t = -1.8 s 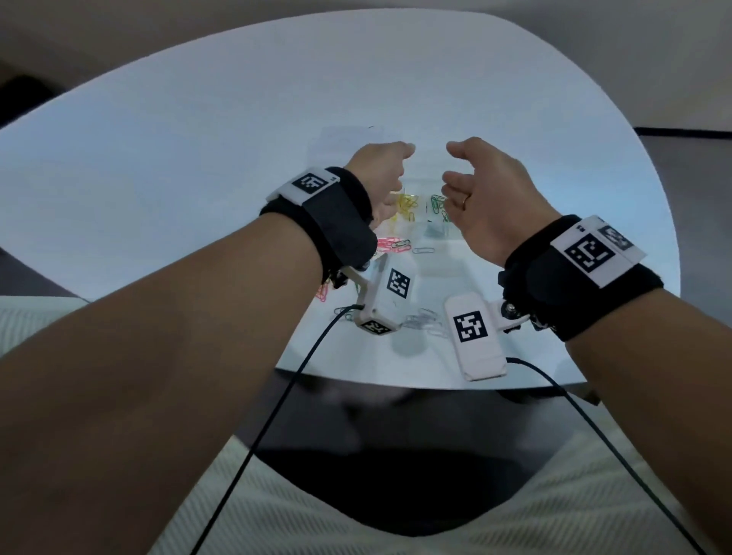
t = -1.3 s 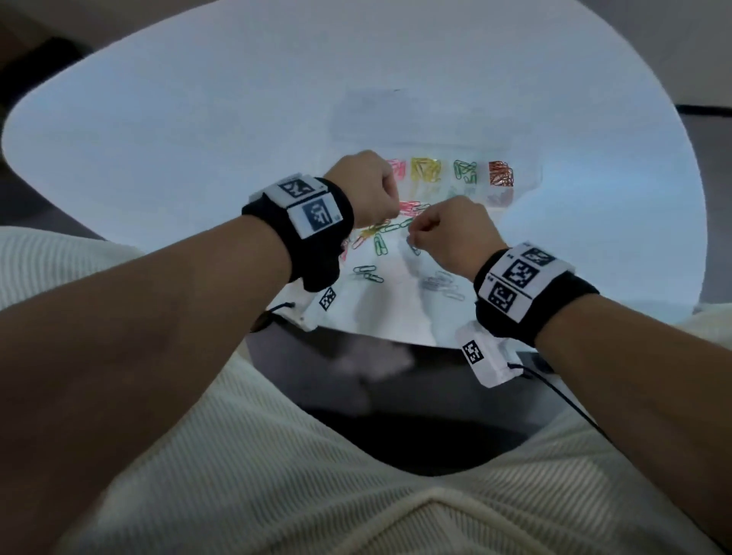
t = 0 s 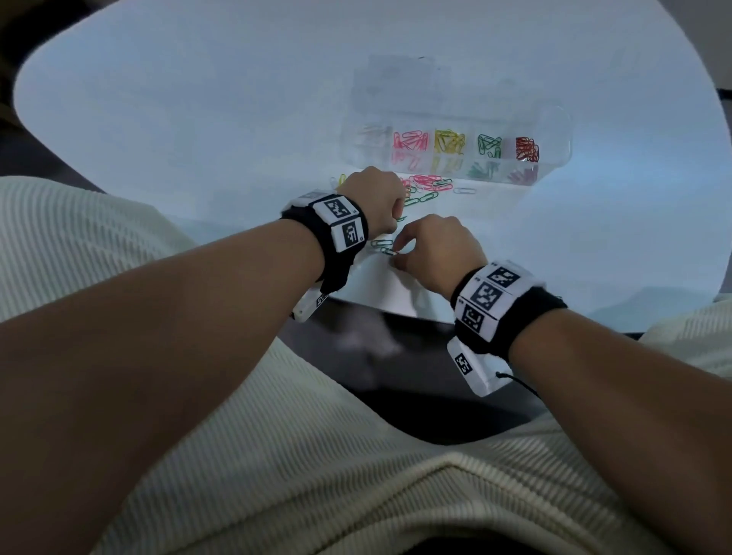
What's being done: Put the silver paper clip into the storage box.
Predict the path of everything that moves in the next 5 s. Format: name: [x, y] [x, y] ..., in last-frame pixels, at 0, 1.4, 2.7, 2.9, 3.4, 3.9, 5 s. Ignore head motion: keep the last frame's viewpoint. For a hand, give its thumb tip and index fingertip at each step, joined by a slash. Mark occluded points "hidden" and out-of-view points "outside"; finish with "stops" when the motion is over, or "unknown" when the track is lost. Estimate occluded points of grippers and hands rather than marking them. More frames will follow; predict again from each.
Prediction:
bunch of green paper clips: [385, 246] [519, 151] hidden hidden hidden hidden hidden
bunch of green paper clips: hidden [420, 198] [420, 198] [420, 198] [430, 210] hidden [422, 230]
left hand: [388, 216]/[398, 218] [476, 146]/[470, 144] [380, 216]/[379, 214] [382, 228]/[387, 225] [372, 234]/[377, 242] [385, 185]/[399, 185] [403, 188]/[404, 182]
right hand: [393, 254]/[394, 248] [519, 121]/[523, 121] [447, 199]/[427, 194] [451, 207]/[432, 209] [440, 216]/[429, 207] [441, 215]/[437, 206] [425, 226]/[426, 228]

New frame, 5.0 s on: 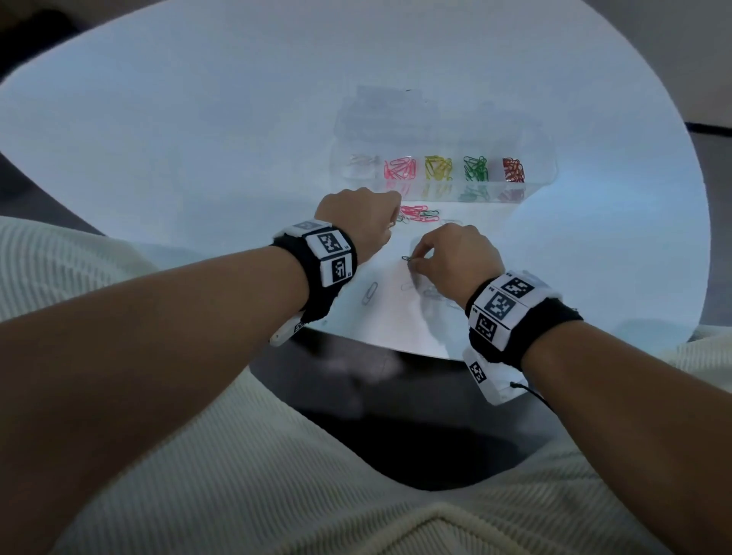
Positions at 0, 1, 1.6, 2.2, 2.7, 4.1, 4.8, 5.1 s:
bunch of green paper clips: [408, 260] hidden hidden [538, 164] hidden hidden hidden hidden
green paper clip: [429, 214] [429, 214] [429, 214] [429, 214] [429, 214] [429, 214] [434, 238] [433, 239]
left hand: [389, 219]/[390, 213] [383, 224]/[378, 225] [401, 217]/[398, 212] [456, 171]/[477, 176] [498, 133]/[508, 133] [381, 201]/[387, 210] [396, 209]/[399, 207] [384, 192]/[391, 203]
right hand: [411, 257]/[412, 258] [460, 238]/[476, 248] [465, 232]/[485, 239] [530, 133]/[528, 138] [533, 109]/[523, 124] [440, 245]/[438, 242] [443, 235]/[437, 222] [437, 234]/[437, 235]

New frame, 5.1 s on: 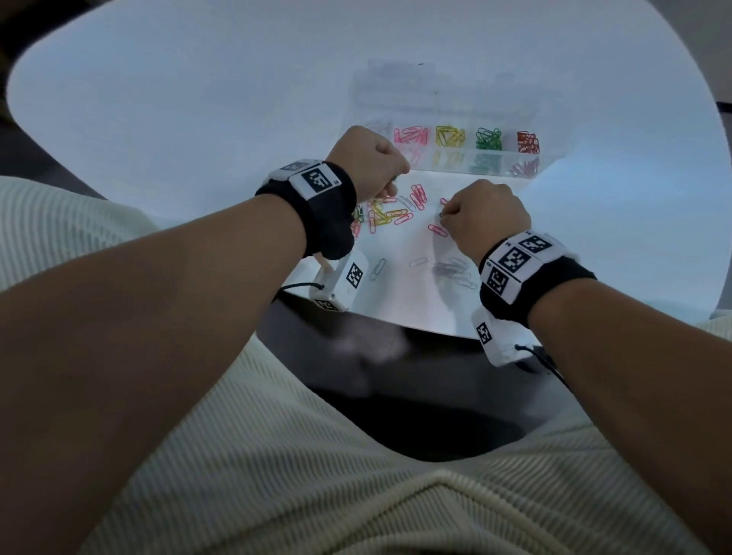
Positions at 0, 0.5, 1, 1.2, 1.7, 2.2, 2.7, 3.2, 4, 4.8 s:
green paper clip: [443, 215] hidden hidden hidden hidden hidden hidden [421, 208] hidden hidden
left hand: [394, 167]/[401, 178] [358, 196]/[346, 188] [351, 187]/[349, 181] [356, 197]/[353, 189] [360, 192]/[353, 182] [352, 190]/[360, 174] [364, 181]/[366, 176] [374, 198]/[369, 190] [367, 175]/[365, 165] [496, 114]/[506, 112]
right hand: [447, 212]/[447, 213] [440, 221]/[451, 221] [480, 194]/[477, 202] [466, 202]/[460, 195] [425, 154]/[422, 177] [376, 193]/[375, 190] [405, 183]/[405, 180] [425, 187]/[431, 203] [376, 202]/[390, 210] [540, 70]/[528, 93]

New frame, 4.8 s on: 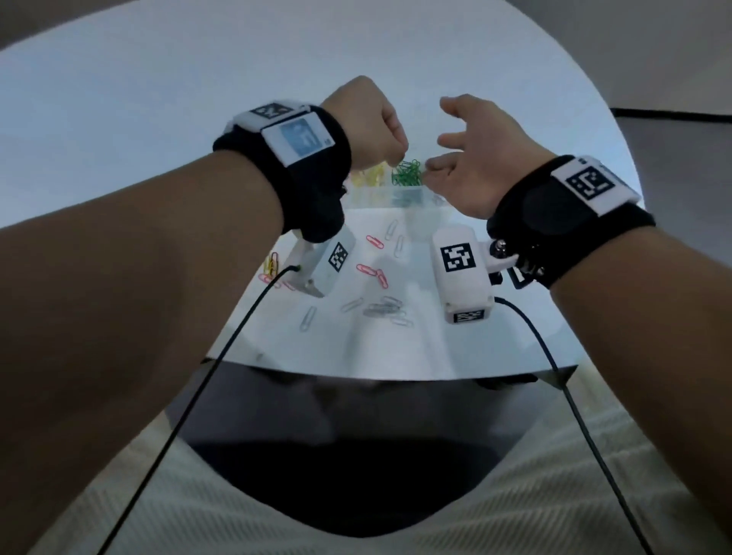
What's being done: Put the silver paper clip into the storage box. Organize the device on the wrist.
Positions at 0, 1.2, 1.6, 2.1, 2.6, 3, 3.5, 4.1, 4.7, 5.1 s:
bunch of silver paper clips: [385, 308] [385, 308] [385, 308] [385, 308] [385, 308] [388, 306] [390, 277] hidden hidden [434, 302]
left hand: [398, 153]/[407, 150] [305, 308]/[302, 293] [305, 319]/[317, 310] [334, 282]/[336, 295] [356, 301]/[355, 288] [354, 311]/[341, 301] [343, 283]/[323, 302] [349, 295]/[358, 303] [370, 323]/[362, 310] [364, 283]/[355, 277]
right hand: [433, 108]/[430, 128] [422, 264]/[406, 261] [419, 287]/[420, 278] [406, 319]/[406, 318] [390, 287]/[399, 292] [385, 307]/[399, 304] [402, 273]/[401, 261] [416, 238]/[439, 263] [384, 314]/[407, 299] [427, 301]/[437, 290]

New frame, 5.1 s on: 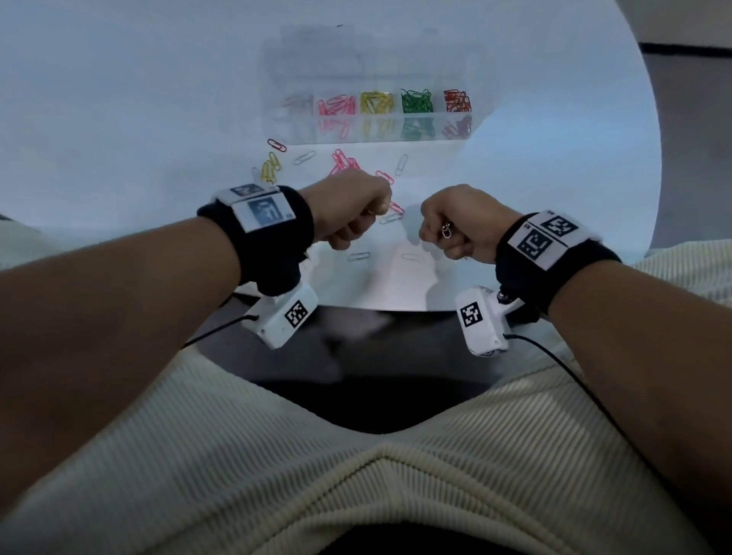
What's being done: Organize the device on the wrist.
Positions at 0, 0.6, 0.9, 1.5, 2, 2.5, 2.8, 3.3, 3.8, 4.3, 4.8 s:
black wrist strap with white camera: hidden hidden hidden hidden [412, 374] [412, 374] [412, 374] [418, 360] [492, 352] [565, 272] outside
bunch of silver paper clips: [446, 231] [398, 161] [371, 120] [290, 91] hidden hidden hidden hidden hidden hidden hidden
left hand: [378, 210]/[370, 203] [356, 191]/[364, 189] [309, 77]/[294, 95] [227, 20]/[237, 33] [271, 54]/[274, 44] [339, 107]/[357, 102] [382, 224]/[388, 220] [392, 261]/[396, 263] [444, 256]/[437, 221] [500, 240]/[516, 240] [602, 148]/[644, 135]
right hand: [439, 230]/[450, 216] [425, 220]/[428, 203] [346, 96]/[354, 89] outside/[300, 51] outside/[304, 19] [397, 136]/[377, 135] [399, 252]/[408, 247] [466, 364]/[473, 346] [524, 277]/[519, 289] outside/[707, 158] outside

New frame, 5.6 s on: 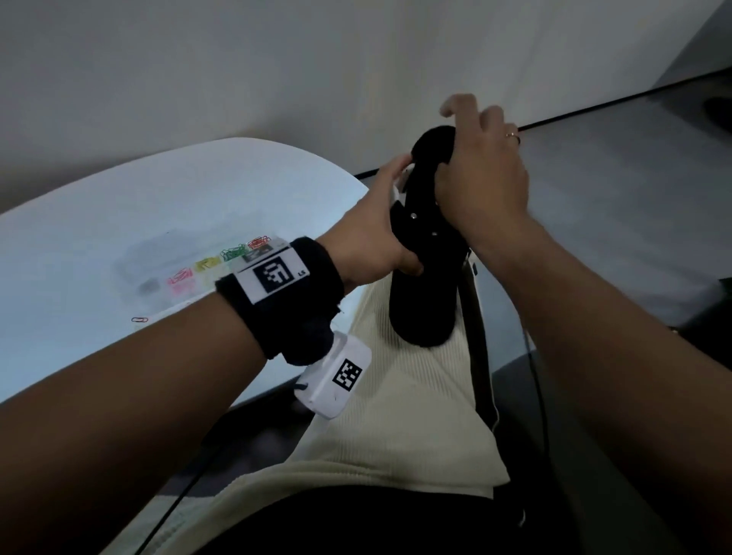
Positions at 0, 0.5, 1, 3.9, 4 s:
black wrist strap with white camera: [428, 246] [417, 247] [419, 248] [468, 231] hidden
left hand: [420, 270]/[411, 160] [383, 257]/[382, 205] [405, 216]/[419, 197] [486, 181]/[508, 175] unknown
right hand: [447, 163]/[445, 119] [360, 157]/[345, 165] [375, 129]/[353, 138] unknown

